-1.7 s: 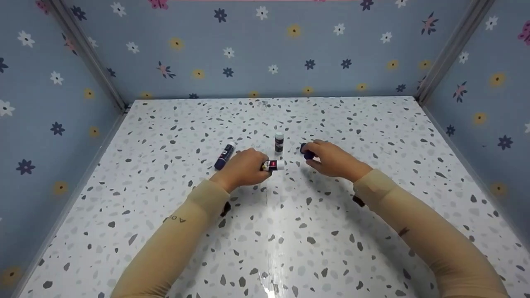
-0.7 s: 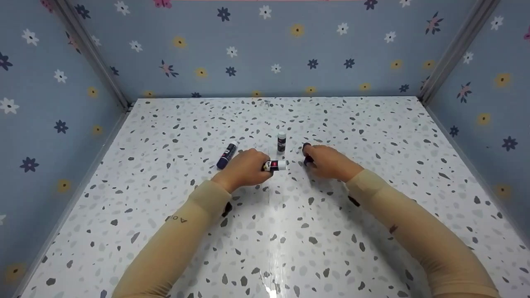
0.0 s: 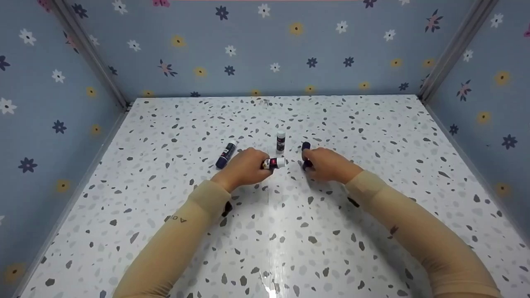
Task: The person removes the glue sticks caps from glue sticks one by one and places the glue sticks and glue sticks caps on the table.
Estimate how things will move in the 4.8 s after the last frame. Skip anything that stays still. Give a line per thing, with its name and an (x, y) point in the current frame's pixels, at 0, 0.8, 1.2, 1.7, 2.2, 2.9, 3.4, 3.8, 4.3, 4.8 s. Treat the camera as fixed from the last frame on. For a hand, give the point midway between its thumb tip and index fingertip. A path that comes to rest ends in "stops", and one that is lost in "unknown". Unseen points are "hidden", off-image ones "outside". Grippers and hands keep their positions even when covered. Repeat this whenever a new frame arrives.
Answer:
glue stick with black and red label: (272, 163) (269, 147) (270, 140) (272, 143) (276, 150) (281, 155) stops
left hand: (260, 168) (267, 154) (263, 144) (268, 143) (273, 152) (278, 157) (278, 157) (276, 156) (257, 145) (237, 137)

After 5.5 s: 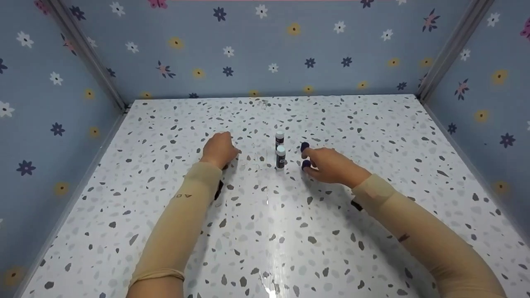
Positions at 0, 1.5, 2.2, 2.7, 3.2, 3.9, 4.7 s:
glue stick with dark blue label: hidden (229, 144) (243, 142) (259, 144) (274, 148) (284, 149) (284, 159)
dark blue glue stick cap: hidden (224, 160) (244, 157) (262, 161) (281, 166) (298, 164) (302, 169)
left hand: (228, 143) (227, 132) (240, 126) (254, 129) (266, 134) (276, 138) (281, 152)
right hand: (297, 160) (298, 159) (294, 157) (288, 159) (282, 163) (285, 163) (290, 168)

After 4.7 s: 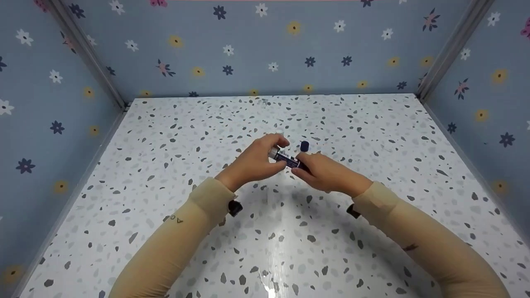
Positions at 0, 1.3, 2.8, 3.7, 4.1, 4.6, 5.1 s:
glue stick with dark blue label: (283, 158) (284, 175) (283, 173) (261, 165) (262, 165) (264, 163) (267, 157)
dark blue glue stick cap: (301, 167) (298, 176) (297, 173) (313, 166) (311, 168) (312, 171) (311, 177)
left hand: (280, 150) (273, 172) (270, 172) (248, 167) (248, 166) (254, 167) (261, 162)
right hand: (290, 167) (287, 178) (290, 177) (305, 169) (305, 171) (305, 175) (303, 177)

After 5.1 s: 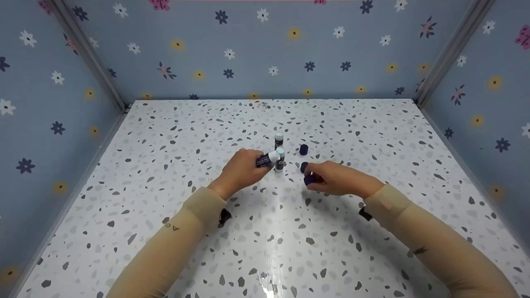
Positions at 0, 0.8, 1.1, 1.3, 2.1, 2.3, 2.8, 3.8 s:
glue stick with dark blue label: (267, 160) (263, 155) (263, 152) (263, 152) (265, 151) (269, 148) (278, 159) (281, 183)
dark blue glue stick cap: (310, 180) (307, 188) (307, 191) stops
left hand: (261, 164) (263, 159) (265, 156) (265, 156) (266, 153) (266, 150) (276, 161) (278, 185)
right hand: (302, 180) (300, 187) (300, 190) (300, 192) stops

